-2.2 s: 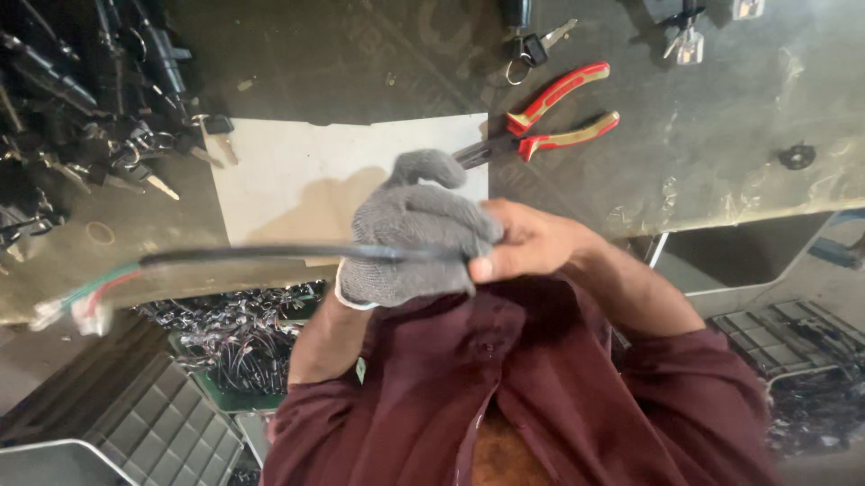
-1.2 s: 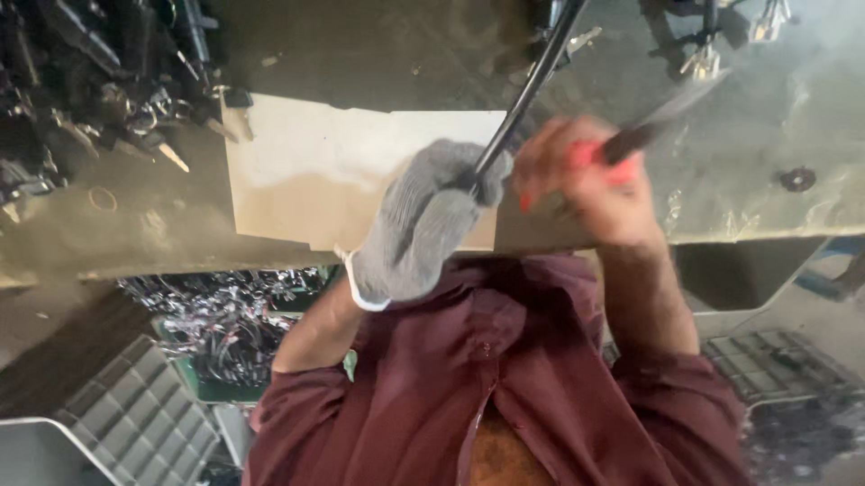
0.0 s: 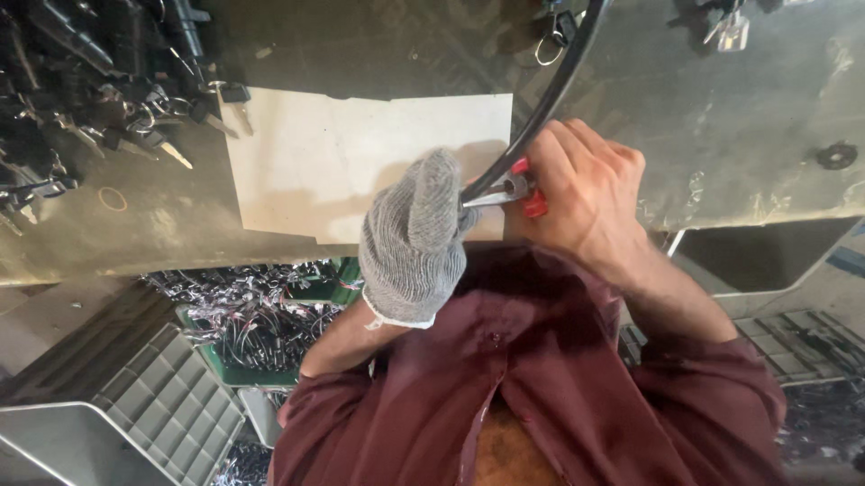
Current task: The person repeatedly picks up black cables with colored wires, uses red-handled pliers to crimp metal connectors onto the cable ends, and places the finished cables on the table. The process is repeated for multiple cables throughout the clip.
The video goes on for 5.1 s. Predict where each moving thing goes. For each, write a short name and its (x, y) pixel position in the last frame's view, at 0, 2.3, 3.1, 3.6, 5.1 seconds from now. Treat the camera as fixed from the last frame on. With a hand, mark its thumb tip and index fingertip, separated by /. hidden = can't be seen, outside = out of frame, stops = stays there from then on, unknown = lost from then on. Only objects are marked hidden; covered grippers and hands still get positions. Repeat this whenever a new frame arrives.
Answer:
red-handled needle-nose pliers: (522, 186) (514, 125) stops
black cable with ignition switch: hidden hidden (461, 224) (383, 239) (371, 184)
left hand: (472, 212)/(454, 159) (429, 154)/(384, 84) (447, 204)/(479, 169) (299, 243)/(376, 208) (440, 180)/(442, 158)

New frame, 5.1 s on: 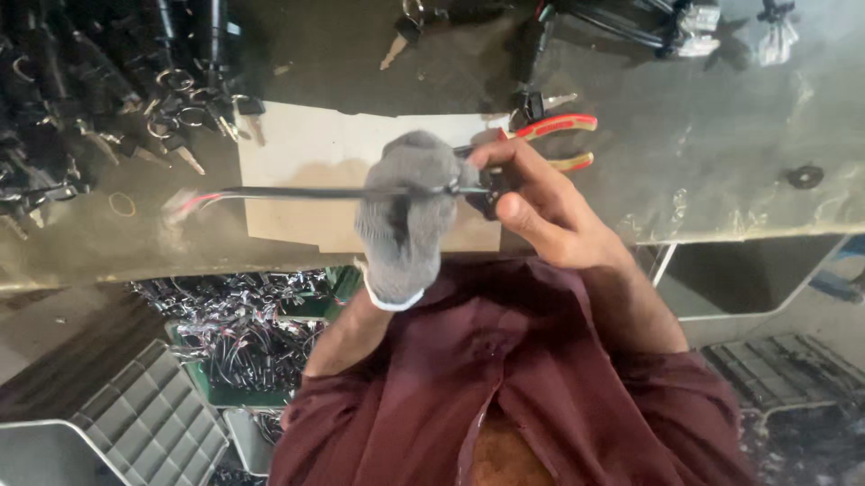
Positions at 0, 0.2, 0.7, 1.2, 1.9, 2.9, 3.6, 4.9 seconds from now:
red-handled needle-nose pliers: (518, 136) (518, 136) (518, 136) (518, 136) (518, 136) (518, 136) (605, 145) (505, 212)
black cable with ignition switch: (385, 193) (393, 238) (377, 215) (369, 194) (358, 218) (416, 117) (500, 125) (517, 138)
left hand: (450, 189)/(452, 170) (453, 218)/(449, 196) (479, 208)/(432, 167) (480, 211)/(447, 141) (474, 205)/(441, 135) (460, 199)/(476, 171) (470, 240)/(461, 185) (477, 241)/(433, 172)
right hand: (504, 205)/(484, 172) (495, 206)/(487, 162) (475, 220)/(488, 157) (491, 203)/(491, 163) (482, 201)/(469, 178) (468, 215)/(469, 175) (556, 185)/(539, 142) (489, 209)/(501, 183)

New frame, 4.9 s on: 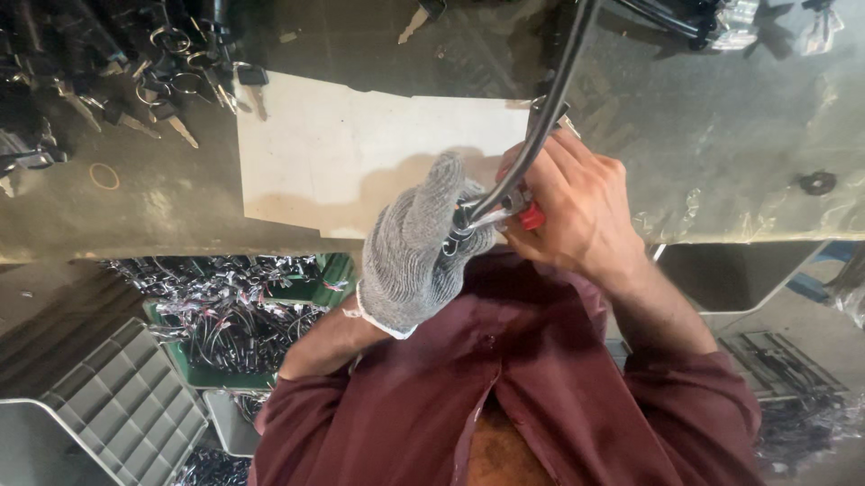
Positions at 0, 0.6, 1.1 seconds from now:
black cable with ignition switch: (542, 128) (542, 129) (577, 152)
left hand: (490, 234)/(453, 160) (471, 228)/(450, 167) (490, 267)/(486, 174)
right hand: (502, 201)/(519, 175) (496, 206)/(518, 166) (474, 183)/(520, 176)

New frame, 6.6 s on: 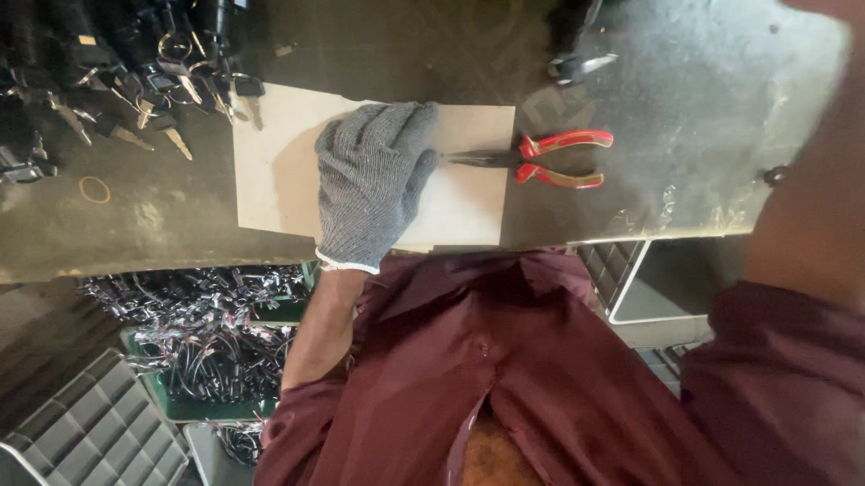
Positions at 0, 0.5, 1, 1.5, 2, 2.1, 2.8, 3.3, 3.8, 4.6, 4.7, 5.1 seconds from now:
black cable with ignition switch: hidden hidden hidden (623, 95) (457, 253) (460, 222) (402, 205) (371, 195) (338, 178) (360, 106) (352, 146) (373, 229)
left hand: (432, 159)/(427, 108) (440, 159)/(439, 108) (517, 148)/(511, 65) (521, 238)/(522, 183) (409, 243)/(460, 194) (461, 253)/(501, 214) (537, 249)/(534, 235) (474, 187)/(468, 150) (479, 211)/(461, 175) (486, 204)/(457, 146) (497, 230)/(502, 178) (493, 271)/(506, 229)

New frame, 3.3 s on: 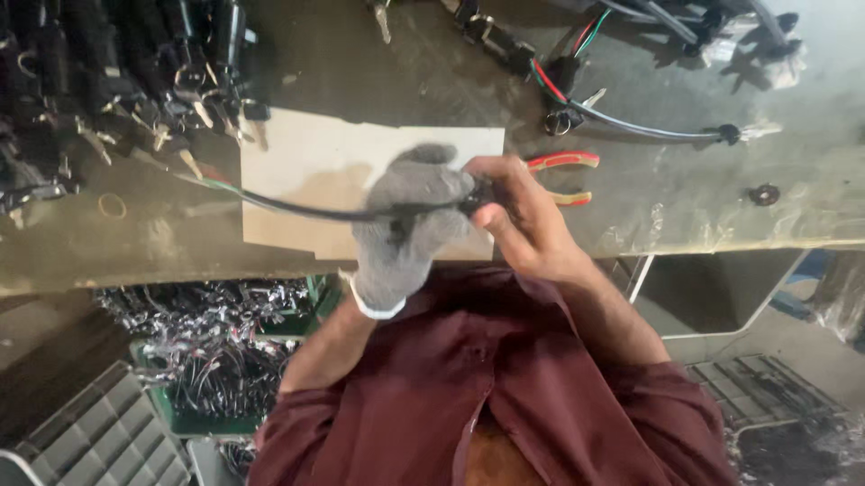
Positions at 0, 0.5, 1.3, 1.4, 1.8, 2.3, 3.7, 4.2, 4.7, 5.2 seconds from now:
red-handled needle-nose pliers: (543, 167) (543, 167) (543, 167) (543, 167) (543, 167) (543, 167) (494, 203) (499, 213) (512, 217) (494, 159)
black cable with ignition switch: (365, 216) (335, 200) (356, 133) (349, 170) (367, 247) (429, 110) (491, 130) (512, 139) (559, 184) hidden
left hand: (458, 209)/(453, 175) (468, 231)/(450, 197) (474, 224)/(446, 170) (486, 249)/(489, 200) (478, 288)/(490, 248) (451, 194)/(473, 148) (467, 239)/(432, 169) (444, 223)/(427, 179) (471, 287)/(473, 200) (261, 96)/(142, 10)
right hand: (486, 209)/(478, 175) (473, 216)/(477, 179) (476, 214)/(462, 204) (476, 224)/(454, 207) (487, 274)/(443, 245) (469, 255)/(502, 172) (480, 208)/(493, 182) (476, 223)/(499, 196) (462, 211)/(497, 191) (538, 130)/(554, 77)

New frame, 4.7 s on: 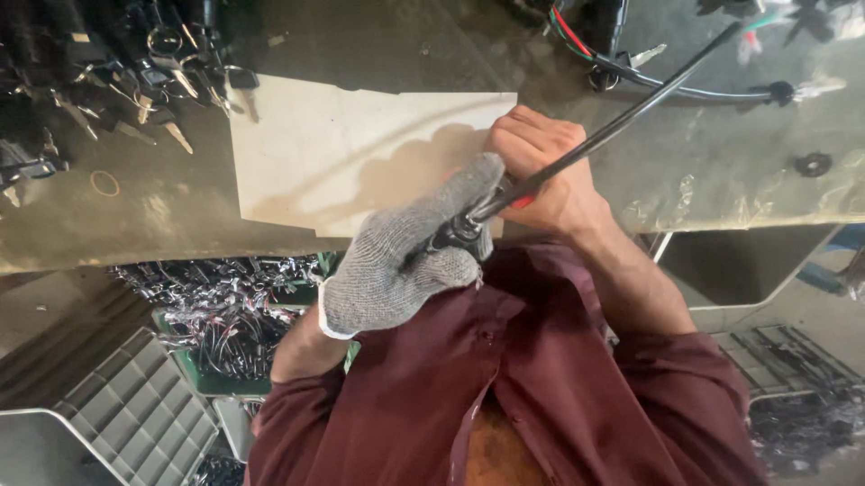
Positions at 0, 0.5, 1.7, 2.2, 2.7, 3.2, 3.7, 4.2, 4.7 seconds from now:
red-handled needle-nose pliers: (520, 193) (502, 126) stops
black cable with ignition switch: (635, 77) (637, 74) (435, 221) (575, 306) (537, 114) (360, 200) (338, 144) (376, 88) (342, 132)
left hand: (474, 269)/(478, 174) (224, 59)/outside (360, 180)/(393, 149) (576, 318)/(592, 293) (459, 168)/(481, 160) (483, 203)/(455, 156) (495, 201)/(470, 152) (461, 176)/(434, 97) (493, 233)/(506, 181)
right hand: (468, 184)/(506, 162) (553, 91)/(573, 27) (453, 227)/(454, 193) outside/(665, 355) (835, 97)/outside (491, 193)/(489, 133) (490, 200)/(493, 141) (497, 176)/(493, 132) (482, 202)/(449, 170)

